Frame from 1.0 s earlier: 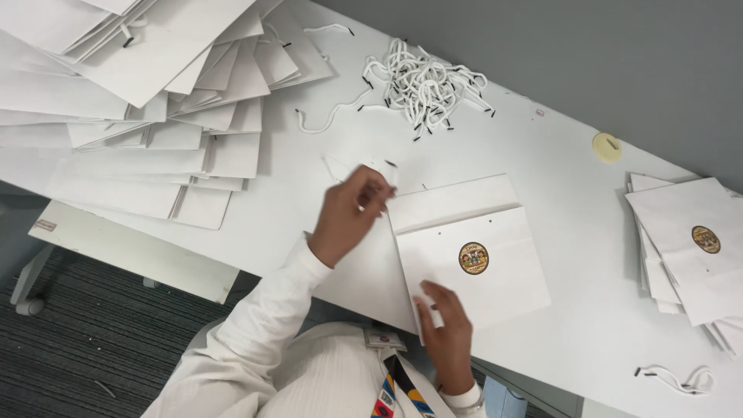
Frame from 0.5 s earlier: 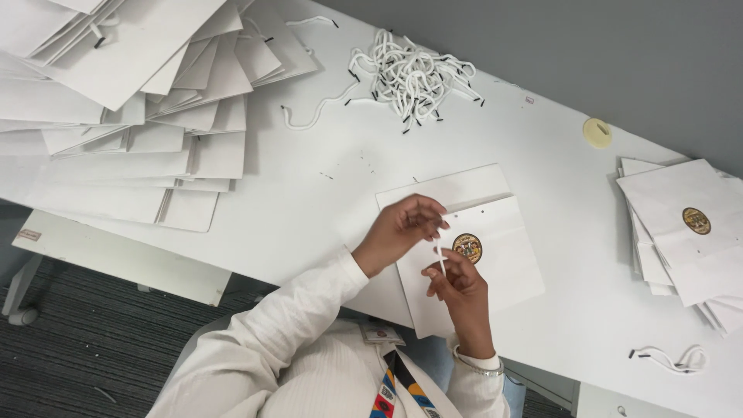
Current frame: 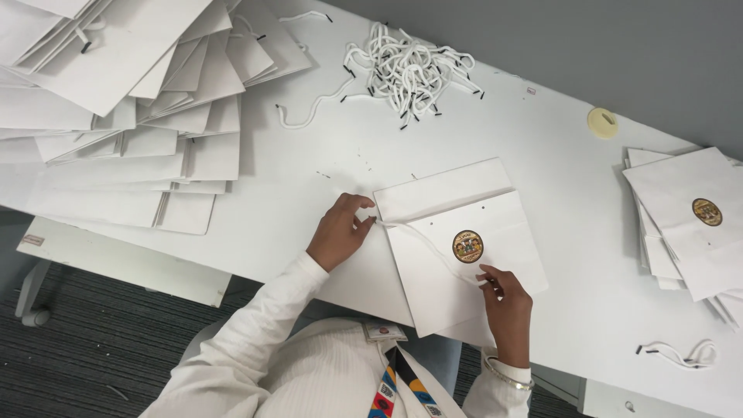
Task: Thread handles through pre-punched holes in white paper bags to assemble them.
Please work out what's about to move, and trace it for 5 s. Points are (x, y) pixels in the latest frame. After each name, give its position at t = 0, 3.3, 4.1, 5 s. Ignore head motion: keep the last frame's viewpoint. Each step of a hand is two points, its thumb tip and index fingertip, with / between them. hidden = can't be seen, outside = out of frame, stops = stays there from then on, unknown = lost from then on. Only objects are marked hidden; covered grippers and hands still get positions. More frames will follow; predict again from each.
white cord handle with black tips: (432, 245) (446, 246) (447, 263) (436, 258)
right hand: (486, 282)/(483, 266) (529, 319)/(535, 298) (449, 304)/(446, 291) (429, 243)/(431, 237)

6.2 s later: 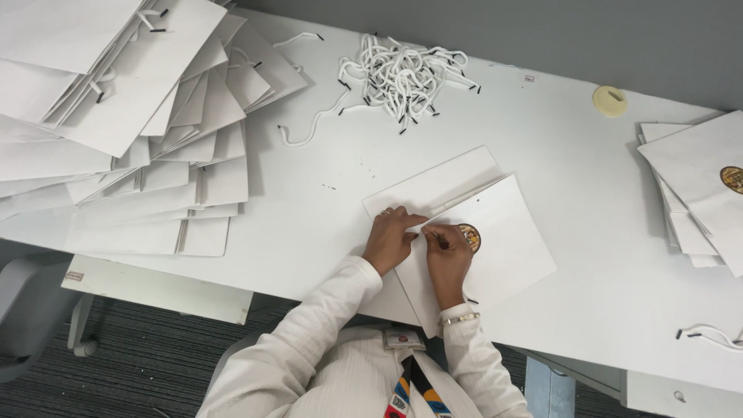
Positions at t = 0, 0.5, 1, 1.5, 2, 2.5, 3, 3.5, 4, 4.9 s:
white cord handle with black tips: (446, 255) (449, 254) (454, 256) (454, 264) (470, 236) (466, 227) (466, 226) (468, 223) (483, 224) (455, 240)
left hand: (411, 235)/(425, 219) (416, 222)/(421, 222) (397, 202)/(410, 193) (448, 232)/(451, 212) (443, 228)/(455, 209) (443, 230)/(456, 206) (443, 230)/(458, 206) (439, 230)/(465, 207) (446, 233)/(472, 208) (446, 221)/(462, 193)
right hand: (427, 230)/(428, 227) (425, 230)/(430, 229) (486, 248)/(489, 239) (481, 301)/(481, 299) (496, 219)/(496, 202) (485, 210)/(485, 201) (480, 213)/(481, 205) (479, 213)/(480, 202) (494, 210)/(494, 199) (529, 204)/(545, 190)

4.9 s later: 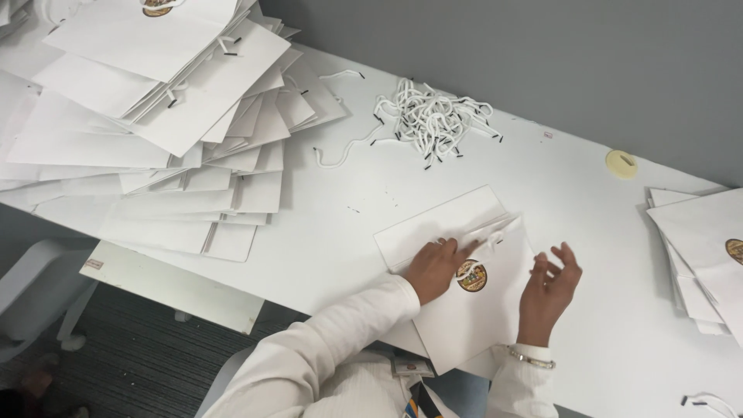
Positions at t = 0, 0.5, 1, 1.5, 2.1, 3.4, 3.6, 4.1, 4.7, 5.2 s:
white paper bag with round logo: (462, 276) (465, 287) (465, 287) (465, 287) (464, 287) (443, 252) (441, 252) (445, 262) (445, 268) (441, 220)
white cord handle with black tips: hidden hidden (425, 162) (443, 196) (531, 313) (463, 308) (461, 306) (551, 305) (549, 307) (514, 310)
left hand: (458, 263)/(475, 239) (424, 188)/(420, 172) (432, 180)/(419, 169) (428, 217)/(428, 214) (437, 291)/(427, 254) (429, 275)/(421, 264) (425, 268)/(421, 260) (416, 259)/(411, 241) (406, 265)/(400, 245) (396, 260)/(406, 255)
right hand: (539, 257)/(556, 246) (495, 310)/(498, 303) (494, 310)/(496, 302) (495, 303)/(502, 291) (590, 352)/(589, 346) (450, 253)/(447, 244) (459, 259)/(457, 250) (561, 308)/(577, 298) (517, 317)/(526, 308) (470, 313)/(475, 301)

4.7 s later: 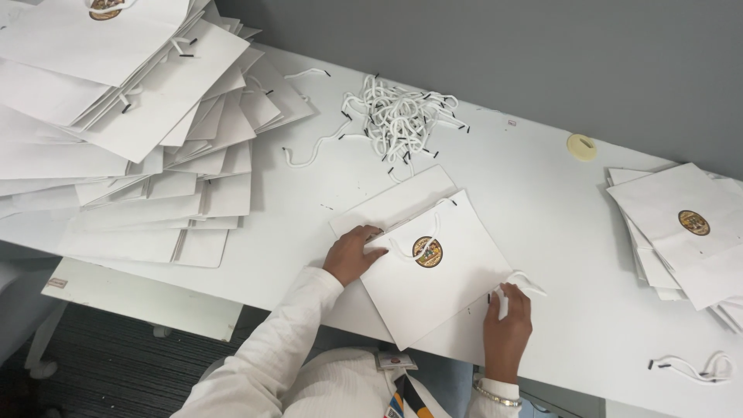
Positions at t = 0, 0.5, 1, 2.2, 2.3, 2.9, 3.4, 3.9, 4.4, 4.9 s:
white paper bag with round logo: (423, 253) (414, 205) (348, 102) (146, 48) stops
white cord handle with black tips: (519, 280) (486, 285) (489, 283) (503, 280) (503, 280) (503, 280) (503, 280) (503, 280) (512, 282) (434, 262)
white paper bag with round logo: (690, 232) (690, 232) (690, 232) (682, 230) (687, 235) (684, 224) (677, 205) (427, 261) (427, 253) (417, 252)
left hand: (384, 253)/(377, 234) (372, 247)/(381, 241) (263, 169)/(243, 167) (361, 283)/(375, 275) (361, 282)/(376, 274) (365, 280)/(377, 279) (367, 280)/(381, 270) (391, 285)/(383, 253) (396, 319)/(393, 271) (441, 296)/(444, 255)
right hand: (493, 294)/(501, 285) (448, 294)/(453, 282) (469, 293)/(475, 282) (622, 253)/(686, 248) (617, 253)/(679, 250) (647, 259)/(669, 255) (642, 265)/(644, 257) (482, 336)/(477, 317) (529, 290)/(526, 284) (464, 264)/(465, 259)

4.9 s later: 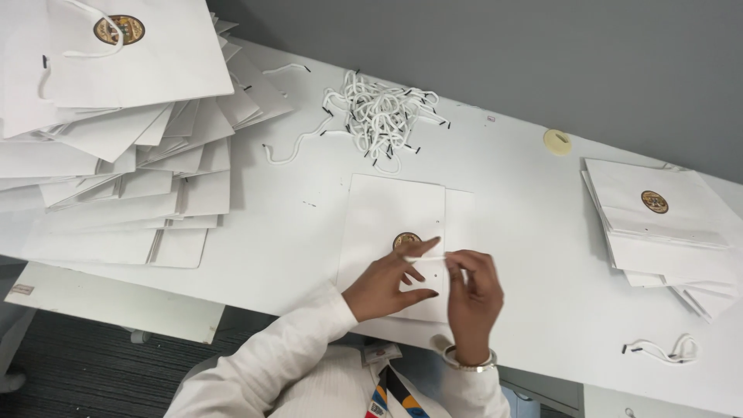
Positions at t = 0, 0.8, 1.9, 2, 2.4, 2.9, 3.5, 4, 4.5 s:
white cord handle with black tips: (427, 259) (383, 239) (393, 232) (391, 232) (388, 233) (392, 231) (386, 228) (376, 227) (376, 228)
white paper bag with round logo: (406, 250) (406, 250) (405, 246) (404, 246) (404, 246) (402, 245) (400, 243) (392, 240) (393, 238)
left hand: (431, 291)/(433, 251) (387, 230)/(379, 217) (424, 269)/(422, 267) (421, 267)/(420, 265) (424, 269)/(423, 266) (414, 260)/(407, 255) (409, 257)/(406, 256) (402, 262)/(404, 256) (403, 264)/(405, 260)
right hand: (453, 260)/(455, 255) (431, 275)/(432, 264) (441, 279)/(440, 269) (436, 278)/(438, 265) (431, 278)/(432, 272) (428, 278)/(426, 273) (409, 271)/(411, 265) (424, 267)/(425, 262) (424, 270)/(424, 262)

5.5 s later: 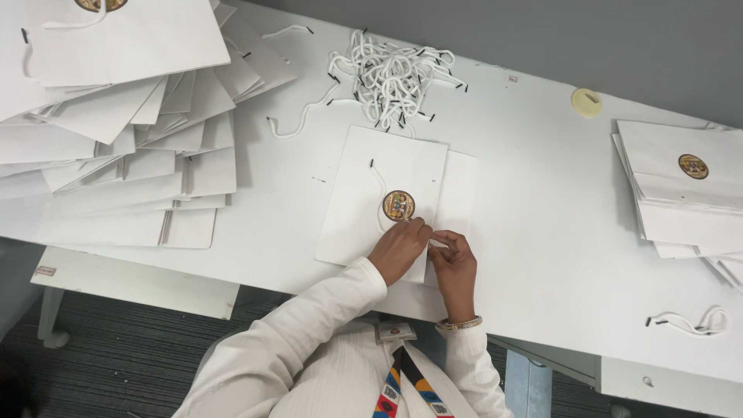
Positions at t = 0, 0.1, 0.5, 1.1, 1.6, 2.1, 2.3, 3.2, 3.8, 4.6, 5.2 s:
white cord handle with black tips: (381, 207) (385, 208) (388, 210) (391, 224) (401, 232) (406, 237) (405, 238) (405, 235) (399, 254) hidden hidden
white paper bag with round logo: (399, 209) (402, 209) (410, 216) (410, 212) (410, 214) (406, 216) (404, 216) (404, 214) (389, 234) (379, 228) (384, 230)
white cord handle with black tips: hidden hidden hidden hidden hidden hidden hidden hidden hidden (492, 183) (469, 229)
left hand: (418, 242)/(424, 236) (420, 239)/(425, 231) (422, 242)/(421, 232) (386, 177)/(388, 167) (423, 181)/(423, 180) (416, 189)/(428, 184) (413, 190)/(426, 181) (438, 184)/(425, 182) (434, 221)/(407, 181) (391, 218)/(393, 188) (411, 225)/(396, 193)
right hand: (432, 248)/(438, 233) (433, 247)/(438, 235) (463, 255)/(462, 249) (442, 197)/(452, 189) (435, 203)/(451, 189) (447, 198)/(443, 188) (445, 198)/(440, 187) (440, 192)/(439, 185) (441, 173)/(438, 165) (513, 187)/(516, 178) (423, 207)/(416, 197)

